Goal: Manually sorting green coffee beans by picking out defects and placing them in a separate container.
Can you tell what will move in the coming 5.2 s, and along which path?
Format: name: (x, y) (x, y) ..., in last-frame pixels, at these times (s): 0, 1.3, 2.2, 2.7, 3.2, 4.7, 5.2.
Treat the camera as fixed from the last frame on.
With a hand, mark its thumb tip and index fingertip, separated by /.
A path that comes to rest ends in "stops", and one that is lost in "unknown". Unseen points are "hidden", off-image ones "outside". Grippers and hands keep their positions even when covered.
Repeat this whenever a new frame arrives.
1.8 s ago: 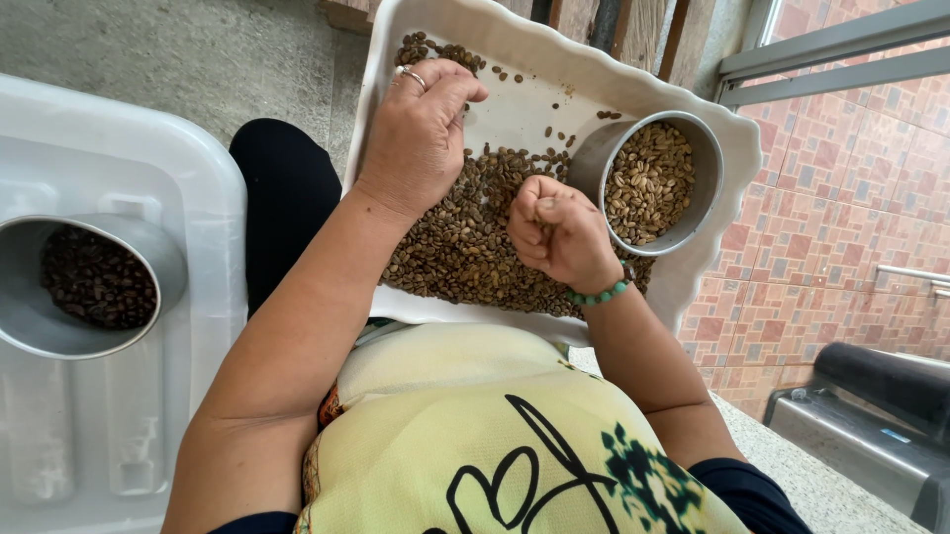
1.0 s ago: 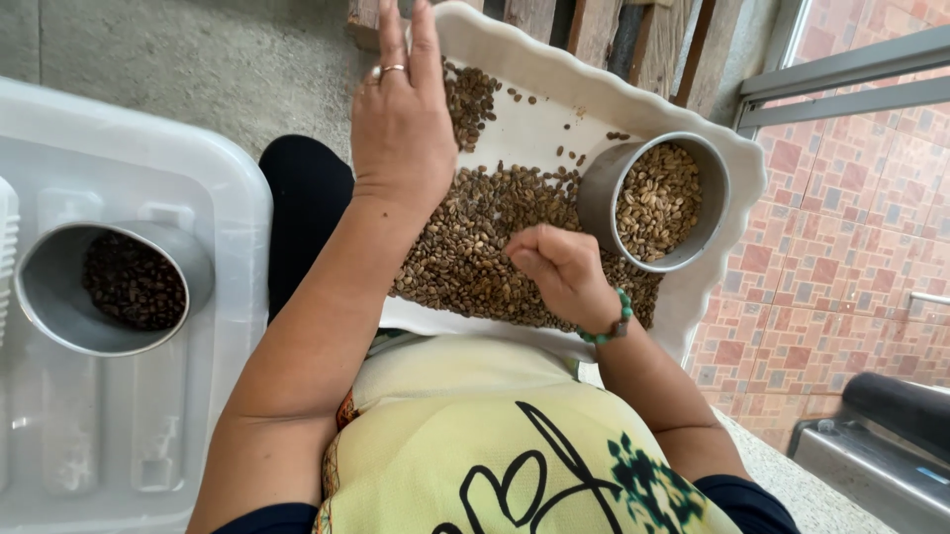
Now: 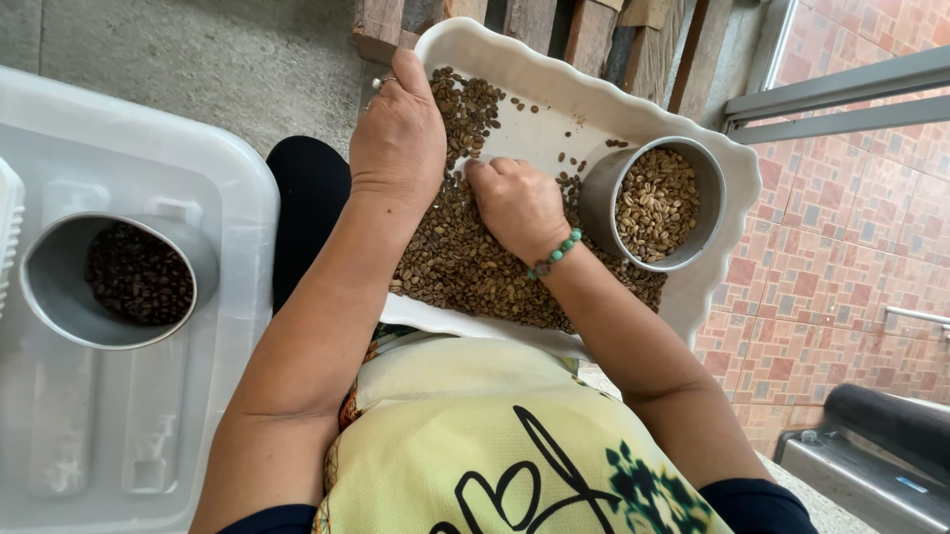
white scalloped tray of coffee beans: (549, 193) (526, 217) (511, 235) (514, 223) (514, 216) (524, 214) (524, 214)
left hand: (412, 86)/(402, 56) (366, 113)/(357, 97) (360, 130)/(344, 119) (370, 132)/(357, 112) (373, 128)/(356, 99) (397, 190)/(423, 181) (390, 195)/(421, 182)
right hand: (482, 174)/(472, 168) (697, 179)/(712, 208) (666, 180)/(668, 177) (474, 207)/(466, 196) (481, 206)/(479, 215) (458, 214)/(449, 206) (458, 220)/(452, 206)

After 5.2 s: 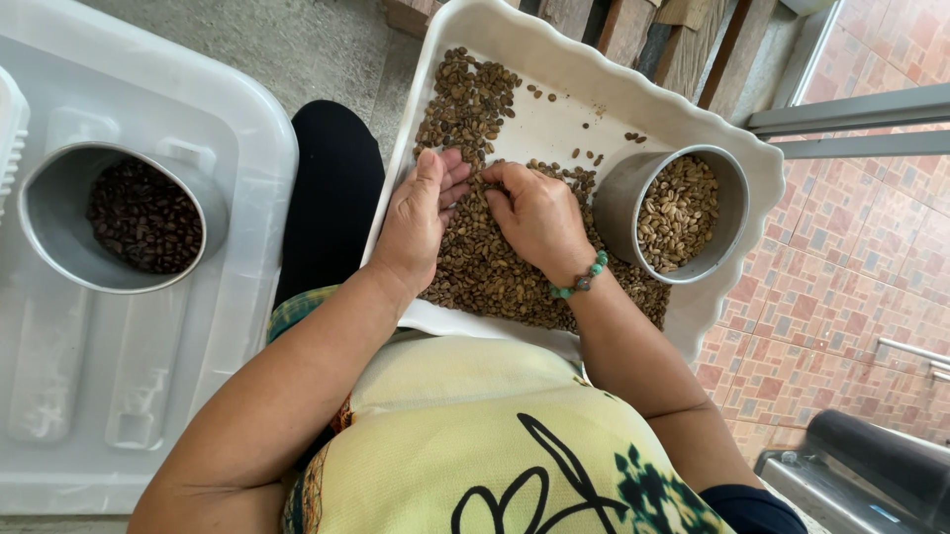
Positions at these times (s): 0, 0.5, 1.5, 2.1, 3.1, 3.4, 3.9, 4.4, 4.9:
white scalloped tray of coffee beans: (564, 187) (564, 187) (564, 187) (564, 187) (564, 187) (564, 187) (564, 187) (549, 212) (558, 208)
left hand: (427, 154)/(455, 148) (428, 158)/(450, 147) (432, 157)/(452, 144) (455, 139)/(466, 133) (466, 154)/(474, 147) (467, 180)/(482, 152) (485, 191)/(491, 164) (403, 168)/(385, 95) (385, 182)/(377, 120)
right hand: (490, 192)/(485, 176) (488, 193)/(488, 179) (506, 179)/(500, 177) (505, 170)/(488, 161) (506, 170)/(503, 170) (539, 166)/(536, 173) (464, 234)/(465, 241) (502, 228)/(472, 220) (669, 184)/(657, 187)

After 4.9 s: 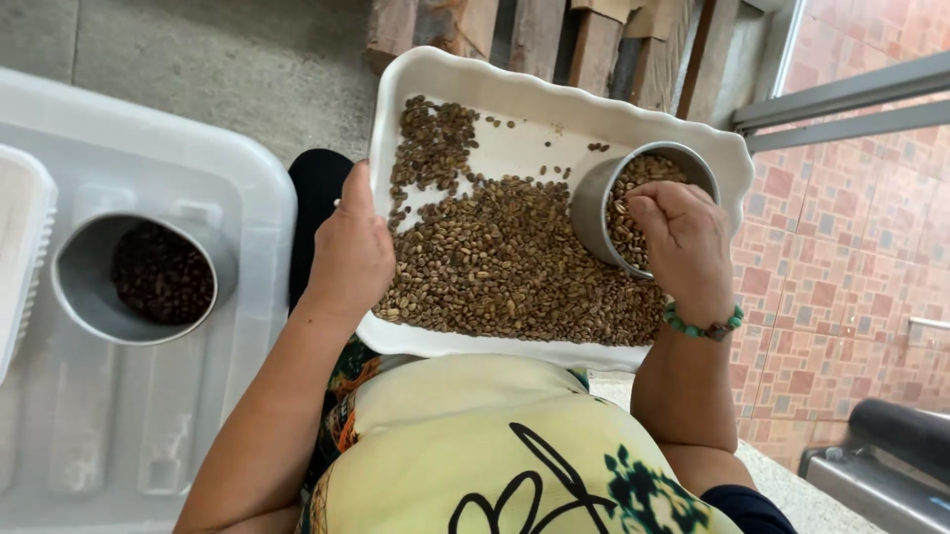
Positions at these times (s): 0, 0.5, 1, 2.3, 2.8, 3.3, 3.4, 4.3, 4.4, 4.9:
white scalloped tray of coffee beans: (542, 223) (544, 207) (539, 199) (526, 190) stops
left hand: (376, 216)/(362, 161) (372, 219)/(359, 163) (364, 229)/(345, 176) (375, 228)/(398, 184) (412, 194)/(412, 167) (413, 176)/(427, 178) (410, 172)/(426, 178) (395, 166)/(426, 178) (397, 168)/(426, 179) (401, 181)/(429, 188)
right hand: (637, 189)/(628, 193) (469, 322)/(426, 302) (472, 206)/(446, 203) (468, 223)/(452, 176) (472, 225)/(460, 177) (462, 220)/(454, 204) (460, 223)/(451, 204) (464, 218)/(465, 210) stops

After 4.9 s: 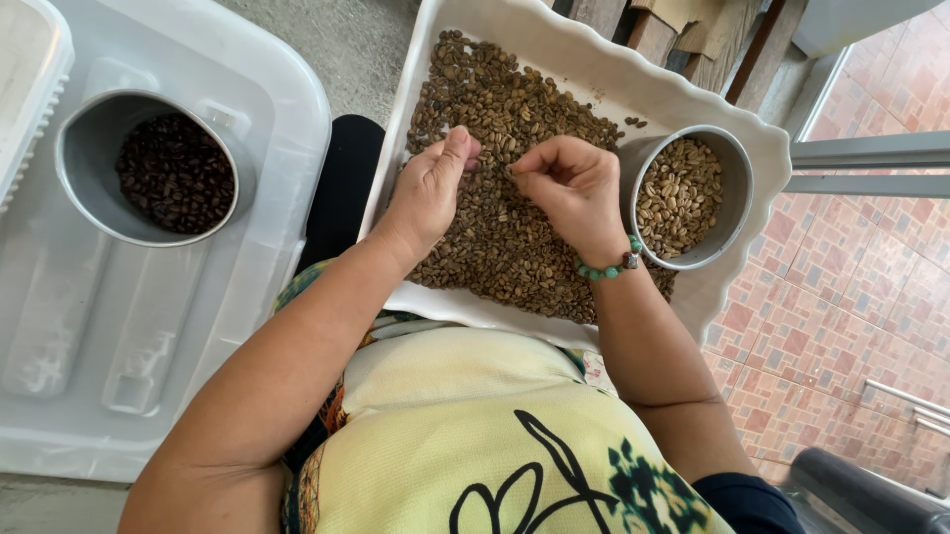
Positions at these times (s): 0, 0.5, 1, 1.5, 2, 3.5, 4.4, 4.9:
left hand: (460, 125)/(478, 144) (454, 126)/(476, 143) (454, 127)/(477, 143) (457, 129)/(479, 147) (457, 131)/(477, 145) (467, 128)/(476, 121) stops
right hand: (519, 175)/(517, 168) (498, 189)/(491, 175) (489, 187)/(487, 181) (596, 149)/(588, 150) (517, 179)/(507, 165) (501, 145)/(494, 132) (522, 154)/(512, 157) (504, 169)/(505, 159)

